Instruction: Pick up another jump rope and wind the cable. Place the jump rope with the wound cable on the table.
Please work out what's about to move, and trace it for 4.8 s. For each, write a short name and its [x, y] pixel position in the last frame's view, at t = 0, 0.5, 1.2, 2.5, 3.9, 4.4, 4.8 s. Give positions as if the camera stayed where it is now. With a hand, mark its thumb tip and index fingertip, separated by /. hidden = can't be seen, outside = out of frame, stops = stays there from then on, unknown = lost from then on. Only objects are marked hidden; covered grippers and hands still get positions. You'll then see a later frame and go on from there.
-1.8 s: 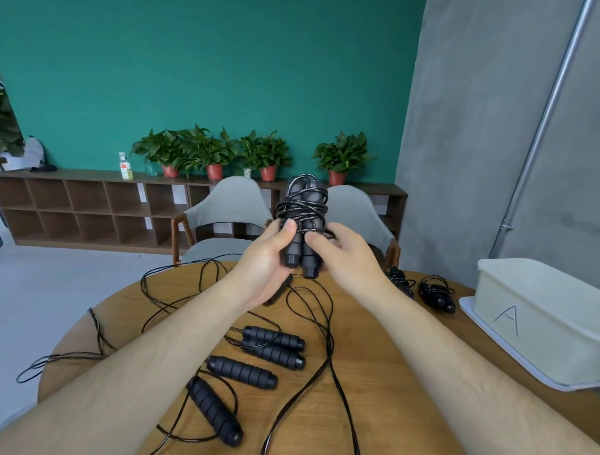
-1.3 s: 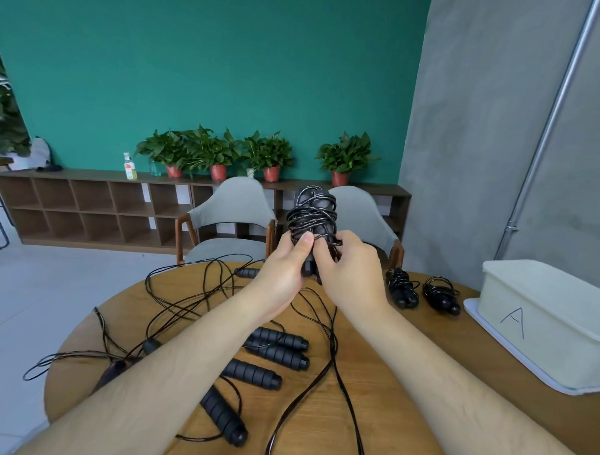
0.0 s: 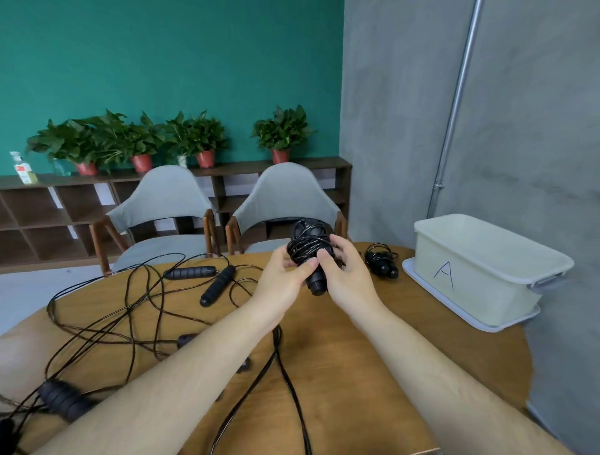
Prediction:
black jump rope: [311, 250] [387, 271] [401, 290] [387, 293] stops
black jump rope: [58, 402] [58, 402] [58, 402] [58, 402] [87, 315] [216, 288] [228, 257]
left hand: [316, 259]/[303, 245] [389, 282]/[371, 278] [398, 302]/[388, 286] [196, 335]/[200, 328] [125, 294]/[122, 295] [210, 319]/[215, 283] [219, 285]/[217, 234]
right hand: [320, 249]/[328, 232] [395, 275]/[400, 266] [403, 297]/[416, 282] [206, 335]/[205, 324] [104, 320]/[113, 314] [232, 288]/[223, 269] [262, 238]/[265, 248]

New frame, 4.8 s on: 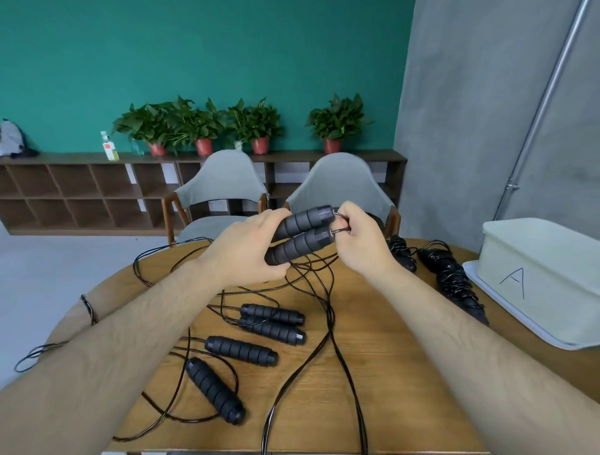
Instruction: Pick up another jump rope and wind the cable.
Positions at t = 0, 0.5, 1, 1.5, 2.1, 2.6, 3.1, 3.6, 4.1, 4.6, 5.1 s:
black jump rope: [302, 235] [302, 179] [293, 220] [308, 162] [273, 182] [254, 188] [298, 193] [290, 202] [297, 233] [287, 166] [280, 221]
left hand: [291, 259]/[293, 212] [295, 206]/[281, 159] [260, 220]/[297, 194] [299, 193]/[296, 138] [264, 205]/[266, 161] [235, 205]/[241, 167] [282, 211]/[297, 168] [249, 204]/[270, 175] [264, 242]/[287, 205] [264, 192]/[263, 149] [243, 224]/[258, 197]
right hand: [335, 220]/[337, 229] [309, 221]/[311, 229] [307, 198]/[312, 203] [334, 187]/[324, 196] [335, 182]/[315, 182] [316, 194]/[312, 204] [328, 186]/[319, 195] [290, 225]/[296, 238] [299, 193]/[304, 201] [288, 202]/[278, 218] [273, 197]/[285, 201]

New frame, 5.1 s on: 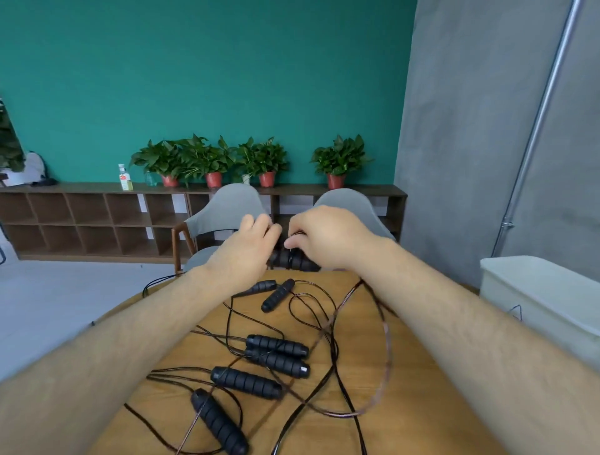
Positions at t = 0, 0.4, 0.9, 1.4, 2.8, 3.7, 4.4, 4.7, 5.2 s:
black jump rope: [289, 257] [303, 243] [282, 177] [285, 257] [257, 184] [304, 214] [299, 270] [314, 268] [294, 218]
left hand: [254, 258]/[268, 234] [287, 255]/[294, 220] [274, 202]/[261, 167] [250, 258]/[281, 231] [237, 207]/[237, 178] [290, 243]/[294, 202] [271, 278]/[290, 244] [289, 282]/[300, 243] [284, 241]/[276, 210]
right hand: [283, 236]/[293, 239] [306, 204]/[319, 220] [307, 245]/[309, 266] [313, 220]/[318, 222] [291, 252]/[297, 269] [315, 238]/[316, 260] [290, 235]/[302, 231] [313, 229]/[330, 237] [301, 274]/[313, 292]

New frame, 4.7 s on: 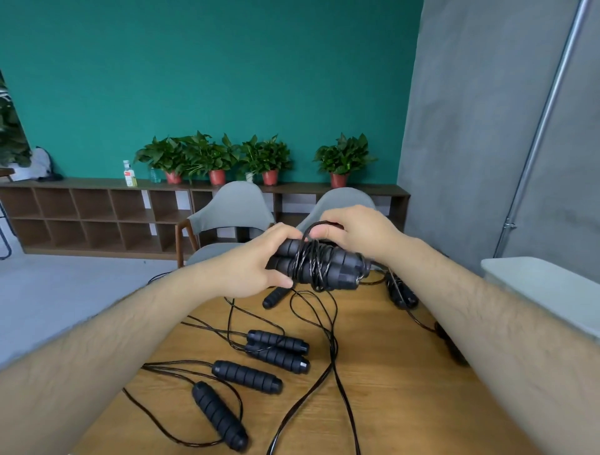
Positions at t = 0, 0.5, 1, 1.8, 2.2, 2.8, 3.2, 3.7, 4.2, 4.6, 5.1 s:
black jump rope: [314, 265] [296, 215] [275, 242] [298, 212] [286, 206] [284, 217] [279, 221] [287, 227] [280, 220] [280, 220] [271, 211]
left hand: [290, 278]/[301, 240] [285, 238]/[278, 207] [255, 257]/[257, 232] [281, 245]/[285, 212] [287, 227]/[272, 213] [296, 235]/[303, 238] [306, 239]/[294, 217] [308, 251]/[299, 223] [297, 242]/[298, 227] [284, 231]/[298, 239] [273, 217]/[300, 228]
right hand: [314, 227]/[331, 235] [302, 271]/[313, 289] [300, 236]/[311, 235] [318, 224]/[321, 241] [305, 219]/[308, 203] [294, 221]/[302, 201] [287, 221]/[293, 205] [281, 230]/[292, 204] [302, 214]/[292, 206] [297, 212]/[286, 201] [284, 224]/[275, 211]

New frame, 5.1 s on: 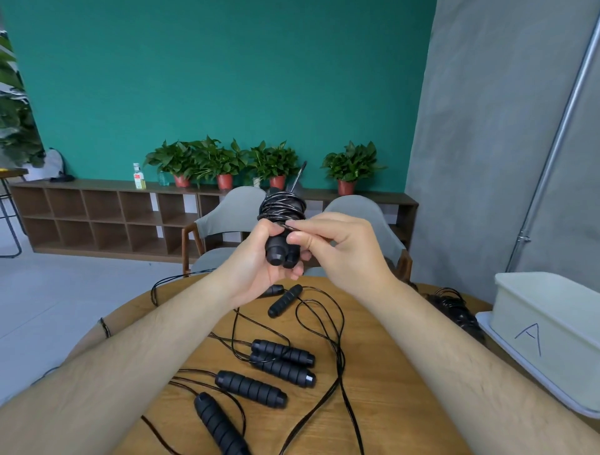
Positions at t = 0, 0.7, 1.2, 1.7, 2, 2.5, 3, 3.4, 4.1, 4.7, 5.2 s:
black jump rope: [282, 220] [277, 216] [285, 215] [285, 215] [294, 215] [286, 213] [298, 224] [289, 222] [301, 224] [302, 237] [323, 243]
left hand: [285, 227]/[312, 238] [278, 227]/[304, 231] [288, 233]/[314, 240] [288, 232]/[313, 234] [299, 237]/[318, 231] [290, 230]/[317, 221] [306, 245]/[325, 245] [290, 226]/[317, 237] [304, 227]/[317, 244] [316, 232]/[302, 245] [334, 249]/[307, 240]
right hand: [296, 234]/[287, 220] [300, 234]/[297, 227] [302, 235]/[304, 240] [298, 234]/[301, 229] [310, 234]/[307, 243] [304, 240]/[301, 227] [318, 237]/[315, 241] [307, 249]/[302, 233] [311, 248]/[313, 251] [313, 256]/[325, 260] [341, 247]/[345, 231]

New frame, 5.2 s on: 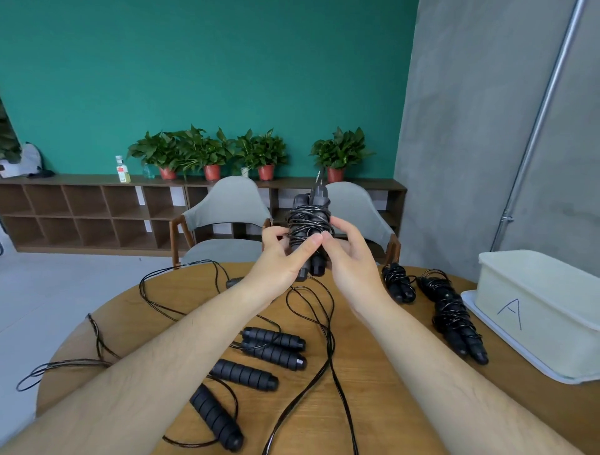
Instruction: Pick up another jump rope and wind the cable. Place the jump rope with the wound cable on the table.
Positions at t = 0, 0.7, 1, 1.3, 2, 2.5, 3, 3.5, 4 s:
black jump rope: [458, 323] [458, 323] [458, 323] [458, 323] [479, 323] [468, 322] stops
black jump rope: [309, 228] [376, 262] [403, 299] [412, 318] [425, 318] [428, 323] stops
black jump rope: [232, 394] [232, 394] [232, 394] [232, 394] [232, 394] [232, 394] [232, 394] [222, 398] [214, 344]
left hand: [318, 233]/[292, 226] [389, 265]/[375, 282] [412, 305]/[405, 314] [419, 316]/[406, 322] [423, 321]/[405, 314] [328, 323]/[329, 329] [228, 359]/[235, 357] [205, 413]/[227, 391] [210, 360]/[214, 334]
right hand: [326, 231]/[330, 214] [395, 265]/[392, 253] [421, 299]/[421, 288] [427, 314]/[428, 304] [436, 322]/[444, 310] [336, 328]/[333, 327] [251, 350]/[251, 343] [236, 378]/[237, 357] [224, 334]/[226, 328]

